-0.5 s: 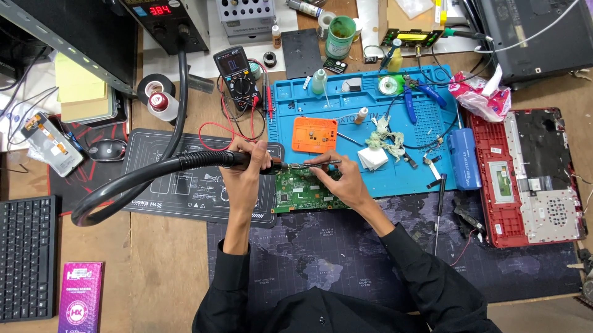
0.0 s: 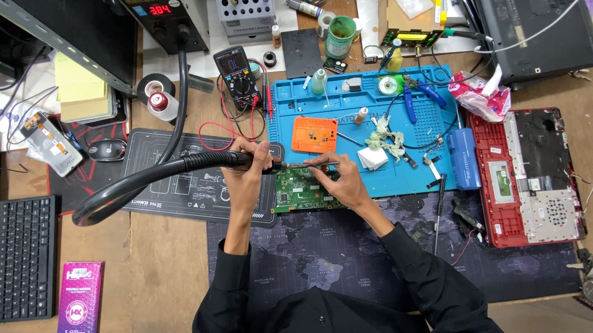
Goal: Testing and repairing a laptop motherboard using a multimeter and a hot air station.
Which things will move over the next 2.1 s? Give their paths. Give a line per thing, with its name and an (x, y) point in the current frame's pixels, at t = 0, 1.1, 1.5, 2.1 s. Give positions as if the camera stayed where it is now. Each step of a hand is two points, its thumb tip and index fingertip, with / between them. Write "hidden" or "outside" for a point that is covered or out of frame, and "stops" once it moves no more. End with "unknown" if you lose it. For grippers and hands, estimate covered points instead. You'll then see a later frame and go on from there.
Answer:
black hot air gun with hose: (247, 162) (237, 161) (238, 162) (261, 159)
metal tweezers: (320, 165) (321, 143) (339, 140) (378, 168)
left hand: (267, 141)/(263, 160) (225, 140)/(227, 157) (222, 142)/(225, 157) (234, 160)/(244, 157)
right hand: (309, 167)/(308, 163) (316, 146)/(316, 143) (331, 143)/(329, 139) (371, 182)/(378, 166)

